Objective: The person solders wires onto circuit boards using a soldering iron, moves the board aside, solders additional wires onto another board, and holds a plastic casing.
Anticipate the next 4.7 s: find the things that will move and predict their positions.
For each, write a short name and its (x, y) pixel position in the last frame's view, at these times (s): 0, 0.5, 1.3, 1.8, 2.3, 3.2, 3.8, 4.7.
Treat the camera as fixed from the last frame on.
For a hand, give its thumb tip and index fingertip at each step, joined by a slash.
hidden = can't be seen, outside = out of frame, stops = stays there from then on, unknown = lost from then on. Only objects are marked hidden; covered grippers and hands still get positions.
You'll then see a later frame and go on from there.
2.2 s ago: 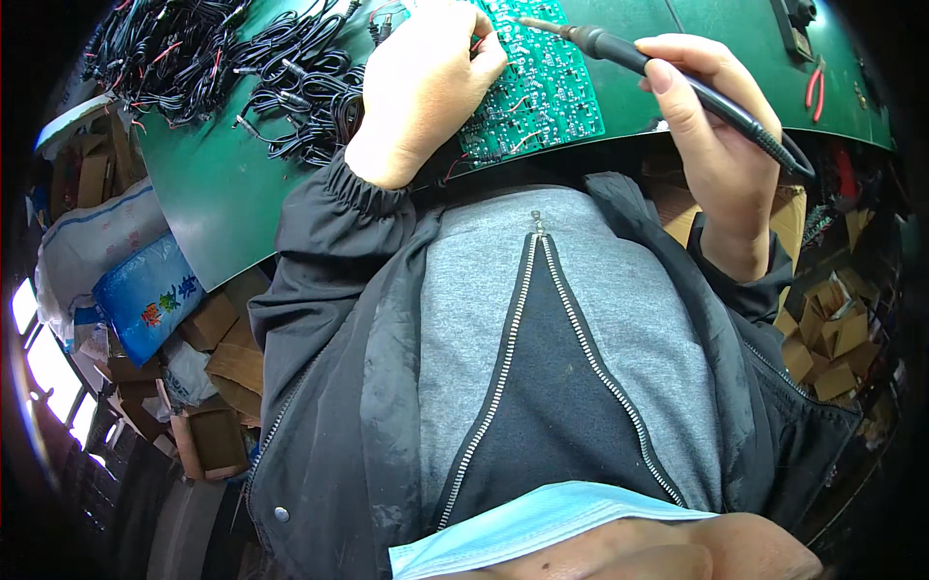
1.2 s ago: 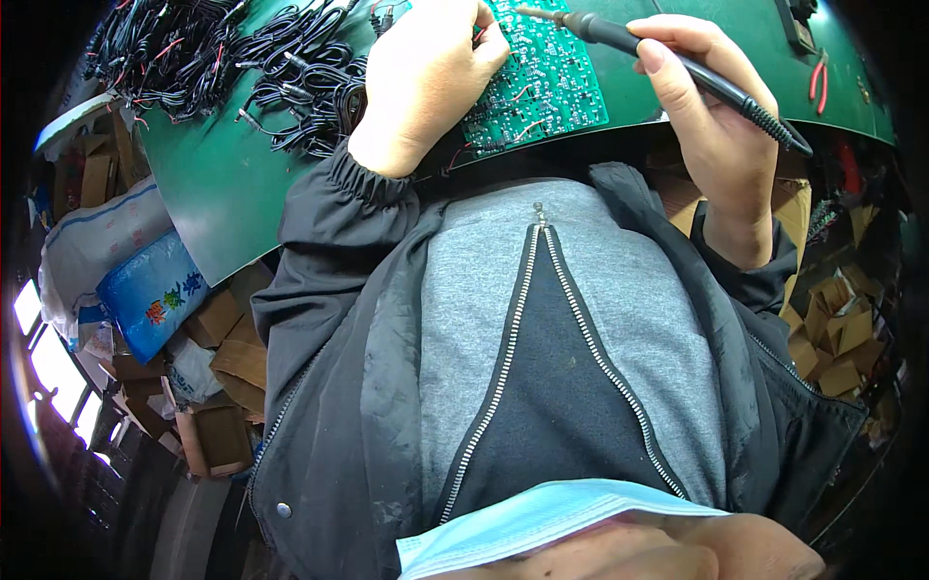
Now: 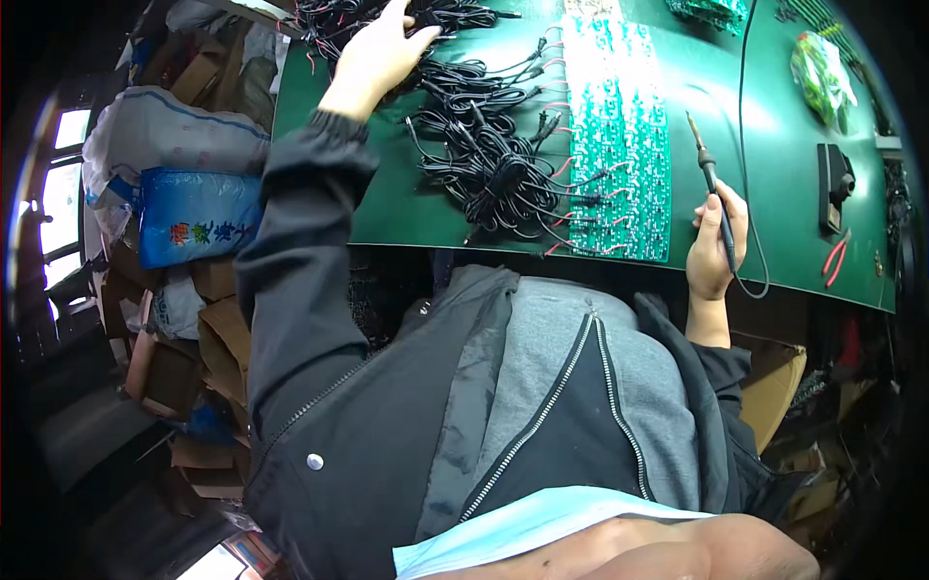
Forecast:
bunch of coiled black cables: hidden hidden (373, 24) outside (315, 28) (315, 11) (490, 78) (484, 51)
left hand: (421, 27)/(404, 5) (416, 123)/(414, 86) outside outside outside outside (551, 79)/(553, 64) (524, 29)/(517, 24)

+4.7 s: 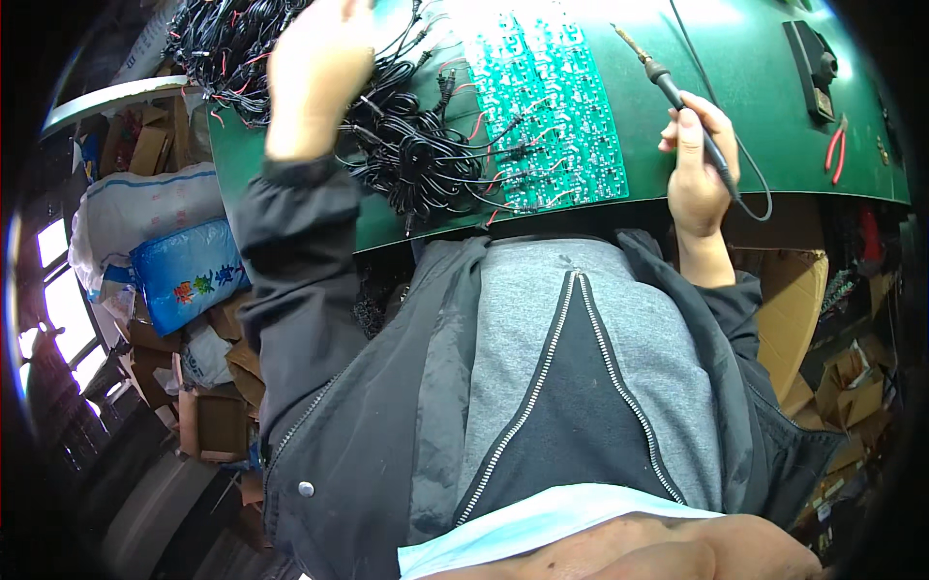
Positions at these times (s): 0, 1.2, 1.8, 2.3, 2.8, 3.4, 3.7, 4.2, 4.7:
black soldering iron: (672, 96) (561, 43) (647, 97) (637, 99) (662, 94) (648, 106) (646, 102) (652, 100) (639, 109)
bunch of coiled black cables: (345, 43) (440, 120) (429, 98) (423, 99) stops
left hand: (375, 2)/outside (521, 83)/(519, 69) (525, 70)/(508, 63) (526, 70)/(507, 64) (526, 70)/(508, 69) (535, 77)/(519, 69) stops
right hand: (685, 116)/(683, 96) (546, 82)/(536, 32) (660, 101)/(649, 79) (642, 106)/(635, 84) (675, 108)/(671, 78) (662, 114)/(656, 91) (660, 112)/(651, 89) (667, 112)/(660, 85) (649, 117)/(639, 93)

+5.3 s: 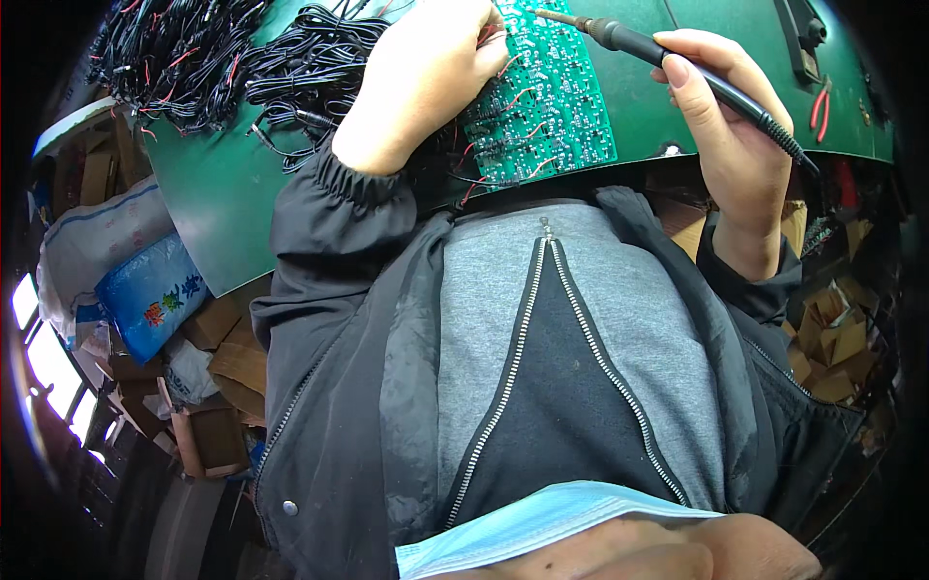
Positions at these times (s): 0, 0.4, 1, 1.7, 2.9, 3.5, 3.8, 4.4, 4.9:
black soldering iron: (655, 54) outside outside outside (619, 15) (657, 12) (637, 21) (620, 24) (638, 18)
bunch of coiled black cables: (374, 70) (375, 55) (363, 58) stops
left hand: (503, 34)/(491, 26) outside outside outside outside (473, 5)/outside (479, 6)/outside stops
right hand: (673, 69)/(663, 40) outside outside outside (627, 23)/outside (674, 22)/outside (650, 26)/(637, 5) (632, 28)/(617, 7) (652, 24)/(638, 1)

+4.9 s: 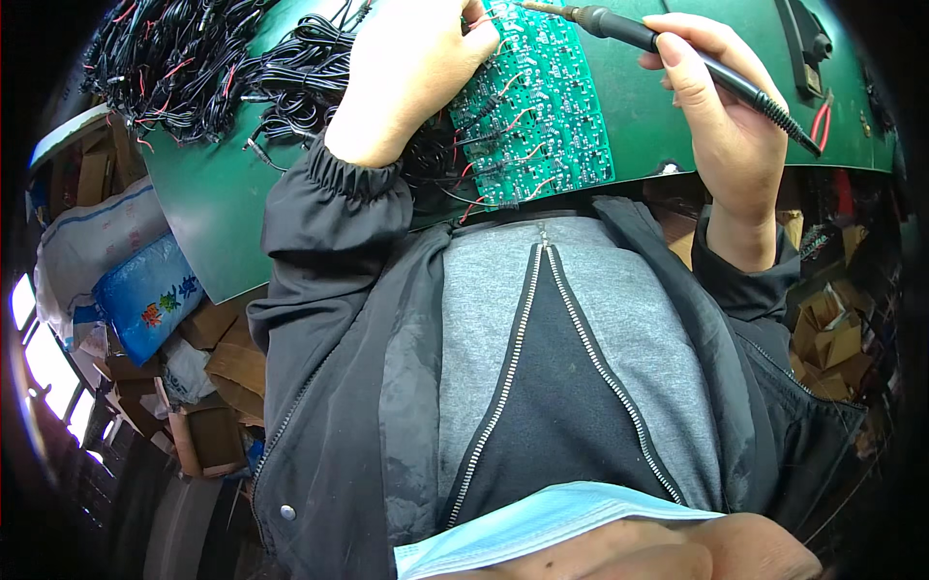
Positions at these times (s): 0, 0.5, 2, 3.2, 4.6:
black soldering iron: (652, 41) outside outside outside outside
bunch of coiled black cables: (366, 70) (346, 43) (370, 51) (361, 51) (356, 51)
left hand: (491, 20)/(475, 11) outside outside outside outside
right hand: (666, 48)/(652, 22) outside outside outside outside

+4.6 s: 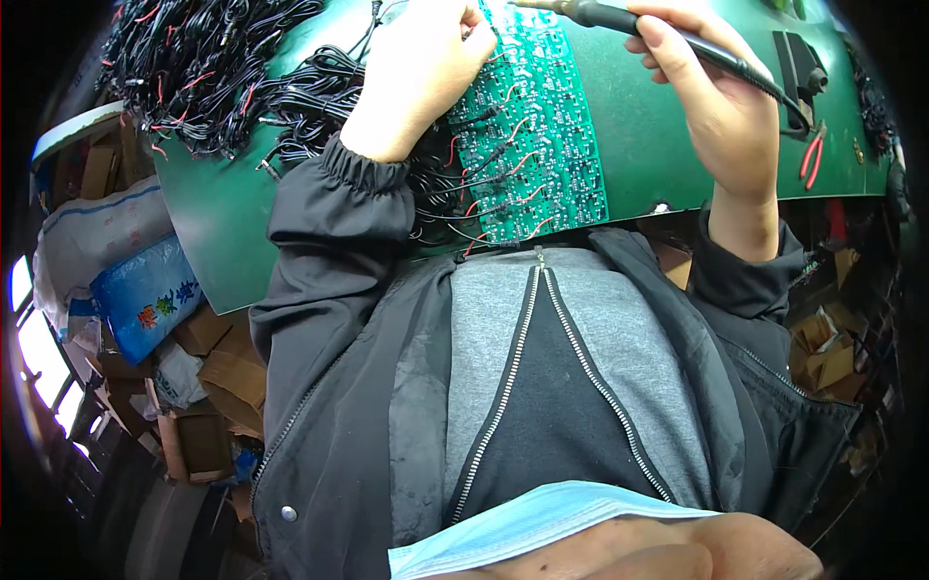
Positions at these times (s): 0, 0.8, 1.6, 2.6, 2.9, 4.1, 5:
black soldering iron: (636, 25) (692, 65) (689, 68) (703, 85) (701, 85) (695, 85) (689, 92)
bunch of coiled black cables: (374, 84) (340, 115) stops
bunch of coiled black cables: hidden (275, 71) (104, 140) (252, 46) (221, 76) (119, 135) (183, 145)
left hand: (488, 27)/(472, 22) (273, 69)/(294, 30) unknown
right hand: (654, 31)/(634, 10) (726, 80)/(710, 56) (726, 83)/(707, 56) (739, 101)/(718, 73) unknown

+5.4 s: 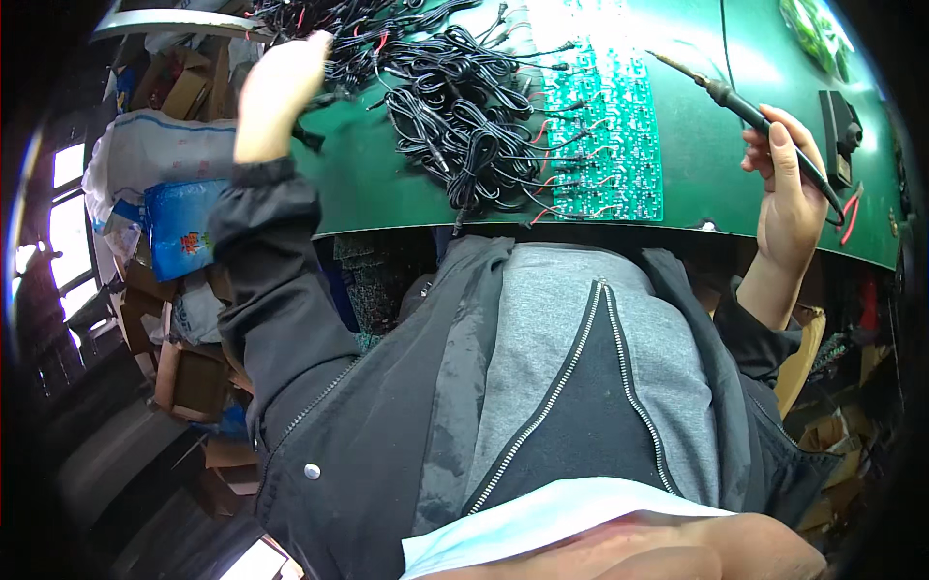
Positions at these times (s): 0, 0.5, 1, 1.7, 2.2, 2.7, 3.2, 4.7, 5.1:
black soldering iron: (745, 112) (738, 88) (730, 65) (671, 44) (665, 45) (674, 38) (666, 42) outside (680, 48)
bunch of coiled black cables: (300, 94) (345, 81) outside (490, 23) (493, 27) stops
left hand: (328, 47)/(325, 37) (375, 49)/(365, 55) outside (575, 15)/(567, 1) (580, 16)/(570, 4) (580, 18)/(570, 4) (579, 18)/(568, 8) (583, 16)/(578, 6) (586, 23)/(580, 7)

